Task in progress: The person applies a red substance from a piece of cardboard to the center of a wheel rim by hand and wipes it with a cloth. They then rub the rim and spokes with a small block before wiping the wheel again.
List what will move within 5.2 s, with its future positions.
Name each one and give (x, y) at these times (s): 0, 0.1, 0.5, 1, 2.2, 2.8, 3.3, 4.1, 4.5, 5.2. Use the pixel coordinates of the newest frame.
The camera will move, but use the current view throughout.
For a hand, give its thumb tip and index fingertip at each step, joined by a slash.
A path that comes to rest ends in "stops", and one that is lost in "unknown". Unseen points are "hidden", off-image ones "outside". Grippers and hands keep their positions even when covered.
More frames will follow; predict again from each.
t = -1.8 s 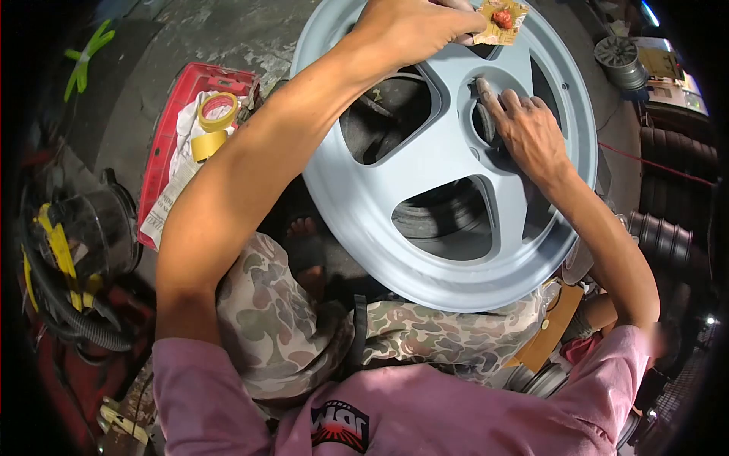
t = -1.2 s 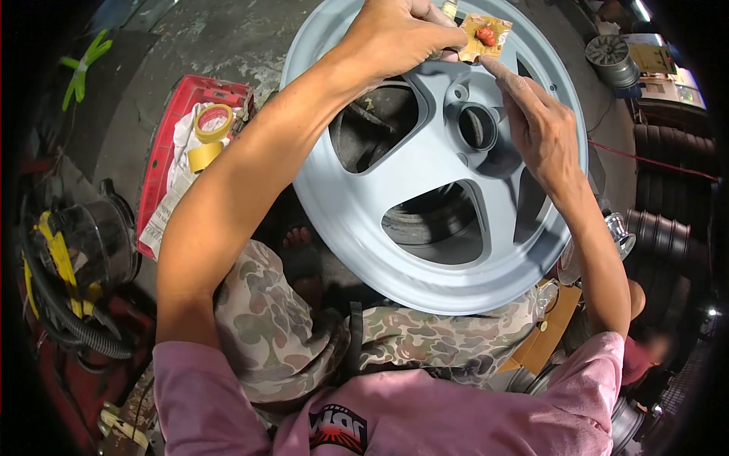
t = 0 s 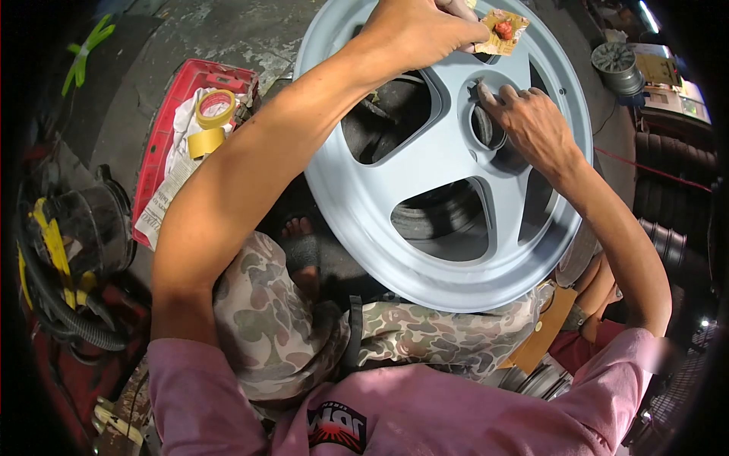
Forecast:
small cardboard square with red putty: (501, 32) (503, 32) (504, 31) (498, 27) (565, 345) (570, 327) (543, 282) (527, 313) (442, 350) (441, 322)
thin putty knife: (470, 3) (473, 1) outside outside (600, 343) (588, 344) (574, 327) (563, 348) hidden hidden
crumpled white cloth: hidden hidden hidden hidden (495, 305) (495, 305) (495, 305) (495, 305) (495, 305) (467, 259)
left hand: (498, 34)/(480, 34) (506, 32)/(489, 29) (499, 34)/(480, 36) (490, 30)/(471, 33) (573, 367)/(569, 360) (570, 360)/(569, 355) (562, 305)/(555, 294) (552, 321)/(548, 316) (519, 254)/(511, 255) (427, 265)/(434, 251)
right hand: (506, 111)/(489, 83) (509, 112)/(489, 84) (510, 111)/(486, 81) (549, 139)/(538, 97) (583, 370)/(594, 301) (590, 331)/(592, 304) (569, 327)/(571, 303) (556, 343)/(562, 325) (460, 355)/(474, 341) (430, 314)/(455, 291)

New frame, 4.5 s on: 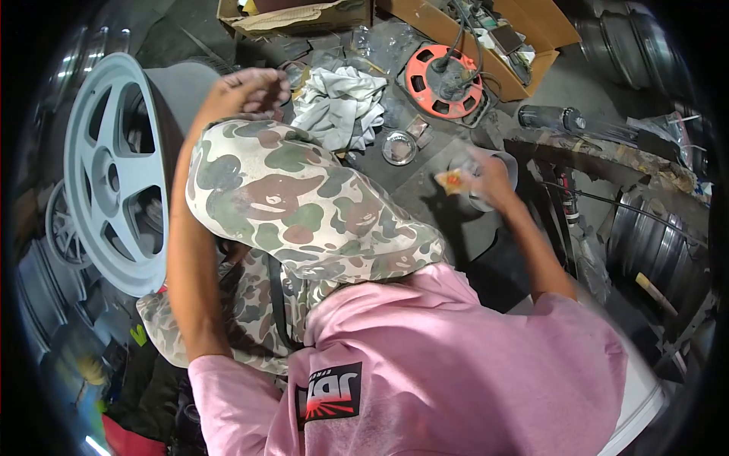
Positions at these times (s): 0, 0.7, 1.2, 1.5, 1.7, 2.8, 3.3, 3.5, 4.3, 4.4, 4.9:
small cardboard square with red putty: (453, 181) (438, 150) (438, 150) (438, 150) (438, 150) hidden hidden hidden hidden hidden hidden
thin putty knife: hidden hidden hidden hidden hidden hidden (320, 55) (324, 56) (316, 56) (303, 70) (299, 106)
crumpled white cloth: (338, 105) (335, 102) (303, 88) (325, 87) (305, 77) (326, 79) hidden hidden hidden hidden (278, 95)
round metal can lid: (399, 147) (399, 147) (408, 158) (490, 170) (500, 170) hidden hidden hidden hidden hidden hidden
left hand: (266, 77)/(282, 78) (323, 151)/(314, 137) (264, 102)/(275, 98) (275, 97)/(289, 93) (251, 96)/(266, 90) (241, 101)/(256, 89) (249, 113)/(264, 102) (252, 114)/(267, 102) (239, 115)/(253, 103) stops
right hand: (462, 175)/(458, 142) (404, 164)/(386, 124) (409, 179)/(413, 136) (477, 170)/(507, 143) (488, 167)/(521, 152) (323, 84)/(316, 86) (331, 109)/(324, 112) (331, 107)/(325, 111) (312, 87)/(305, 95) (295, 96)/(291, 104) (290, 126)/(288, 132)

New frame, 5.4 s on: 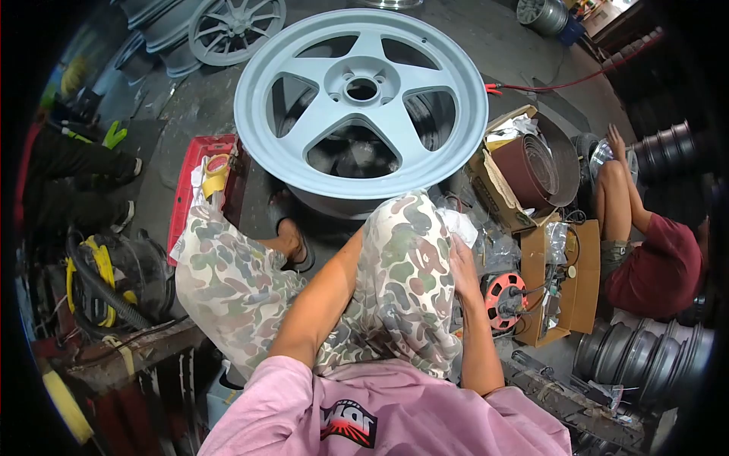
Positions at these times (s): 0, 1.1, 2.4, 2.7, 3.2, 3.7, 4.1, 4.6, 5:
small tan block: hidden hidden (435, 270) (434, 274) (376, 253) stops
small white sanding pad: hidden hidden hidden hidden hidden hidden hidden (483, 165) (357, 194)
left hand: (423, 203)/(430, 208) (421, 207)/(428, 212) (389, 225)/(396, 237) (361, 237)/(359, 240) (360, 273)/(348, 261) (379, 247)/(374, 193) (310, 217)/(302, 200) (342, 105)/(336, 101) (244, 74)/(243, 85)
right hand: (452, 236)/(440, 240) (442, 251)/(436, 242) (439, 272)/(443, 251) (434, 277)/(436, 267) (448, 271)/(453, 263) (449, 271)/(454, 265) (521, 232)/(527, 230) (492, 193)/(481, 174) (375, 206)/(358, 185)

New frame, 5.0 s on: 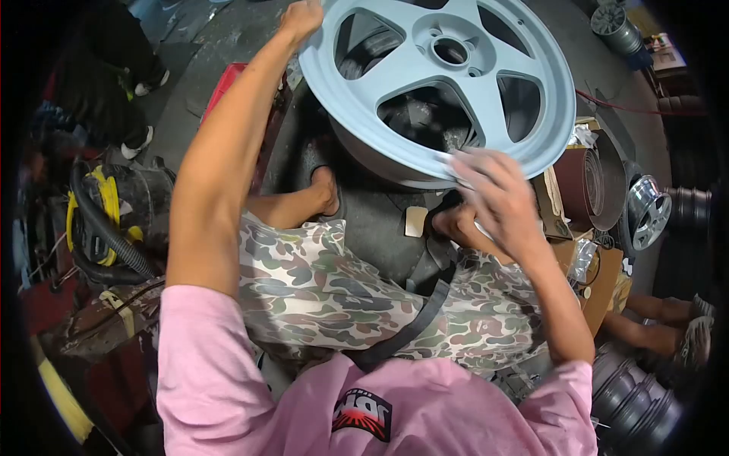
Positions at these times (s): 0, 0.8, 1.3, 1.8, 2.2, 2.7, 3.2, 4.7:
small white sanding pad: (451, 168) (349, 107) (324, 111) (329, 120) (299, 103) (368, 161) (504, 183) outside
left hand: outside/(307, 13) outside/(323, 17) outside/(324, 17) outside/(320, 15) outside/(315, 13) outside/(307, 15) outside/(307, 12) outside/(326, 21)
right hand: (467, 187)/(456, 158) (358, 125)/(357, 113) (356, 137)/(343, 111) (353, 148)/(344, 117) (329, 138)/(328, 125) (392, 192)/(381, 156) (505, 212)/(512, 186) outside

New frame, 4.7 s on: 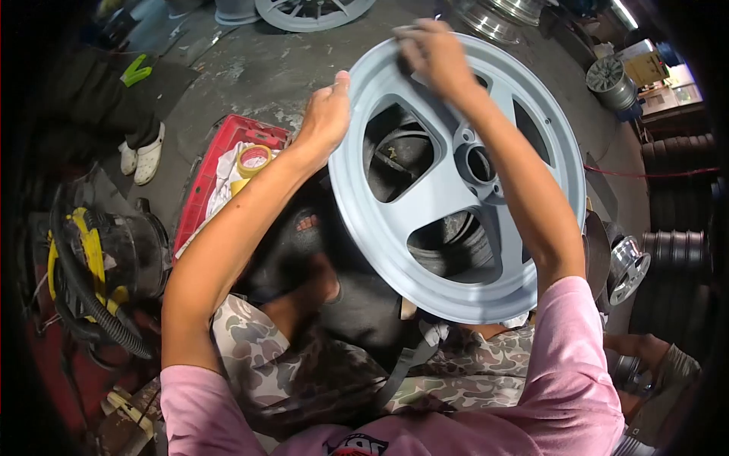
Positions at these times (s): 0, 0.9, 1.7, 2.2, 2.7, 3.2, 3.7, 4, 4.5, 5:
small white sanding pad: (407, 33) (339, 153) (349, 173) (340, 113) (370, 63) (384, 264) (326, 160) (417, 305) (396, 267) (582, 205)
left hand: (341, 69)/(352, 97) (312, 117)/(332, 121) (331, 121)/(346, 133) (330, 124)/(345, 140) (326, 123)/(341, 137) (356, 119)/(354, 126) (353, 117)/(348, 121) (353, 118)/(353, 120) (337, 168)/(356, 140) (338, 153)/(364, 117)
right hand: (417, 44)/(412, 30) (352, 163)/(358, 144) (378, 182)/(350, 162) (366, 151)/(345, 131) (358, 75)/(366, 74) (410, 297)/(393, 267) (347, 200)/(332, 172) (432, 334)/(419, 305) (405, 305)/(402, 277) (581, 212)/(582, 203)

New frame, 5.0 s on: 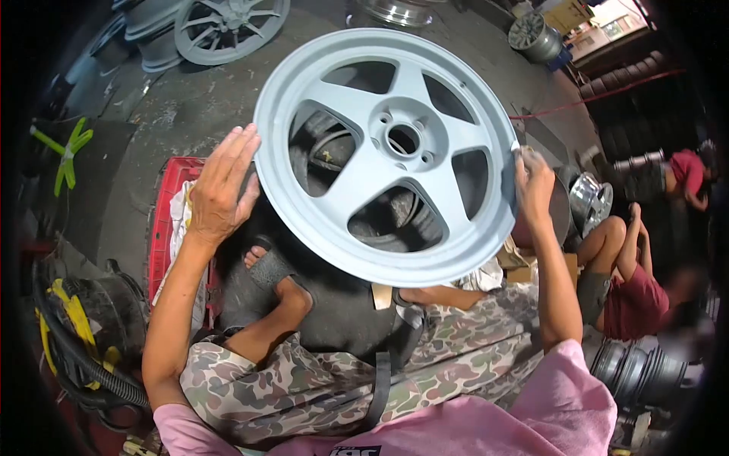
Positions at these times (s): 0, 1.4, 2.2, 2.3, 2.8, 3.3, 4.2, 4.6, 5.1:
small white sanding pad: (517, 153) (287, 207) (440, 290) (377, 291) (286, 57) (405, 298) (462, 271) (488, 240) (427, 58)
left hand: (248, 173)/(257, 134) (215, 130)/(227, 118) (245, 136)/(248, 130) (247, 139)/(251, 132) (219, 121)/(244, 122) (243, 104)/(250, 107) (238, 101)/(240, 117) (239, 100)/(242, 118) (249, 101)/(253, 127)
right hand: (517, 160)/(516, 151) (318, 228)/(291, 217) (453, 313)/(437, 296) (401, 314)/(378, 297) (278, 73)/(282, 68) (406, 305)/(396, 293) (470, 283)/(467, 269) (488, 248)/(492, 242) (423, 58)/(433, 64)

